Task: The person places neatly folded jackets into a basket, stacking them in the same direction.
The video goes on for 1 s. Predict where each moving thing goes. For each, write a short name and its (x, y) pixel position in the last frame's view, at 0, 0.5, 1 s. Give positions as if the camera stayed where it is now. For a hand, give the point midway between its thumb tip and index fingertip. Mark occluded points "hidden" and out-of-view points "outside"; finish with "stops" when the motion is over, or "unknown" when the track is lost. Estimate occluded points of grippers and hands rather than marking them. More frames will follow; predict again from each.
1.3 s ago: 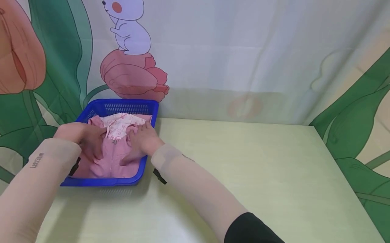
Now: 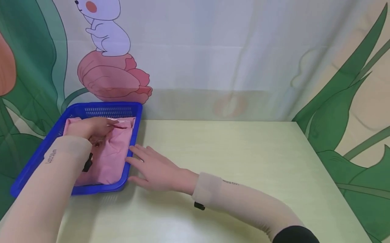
left hand: (121, 127) (131, 123) unknown

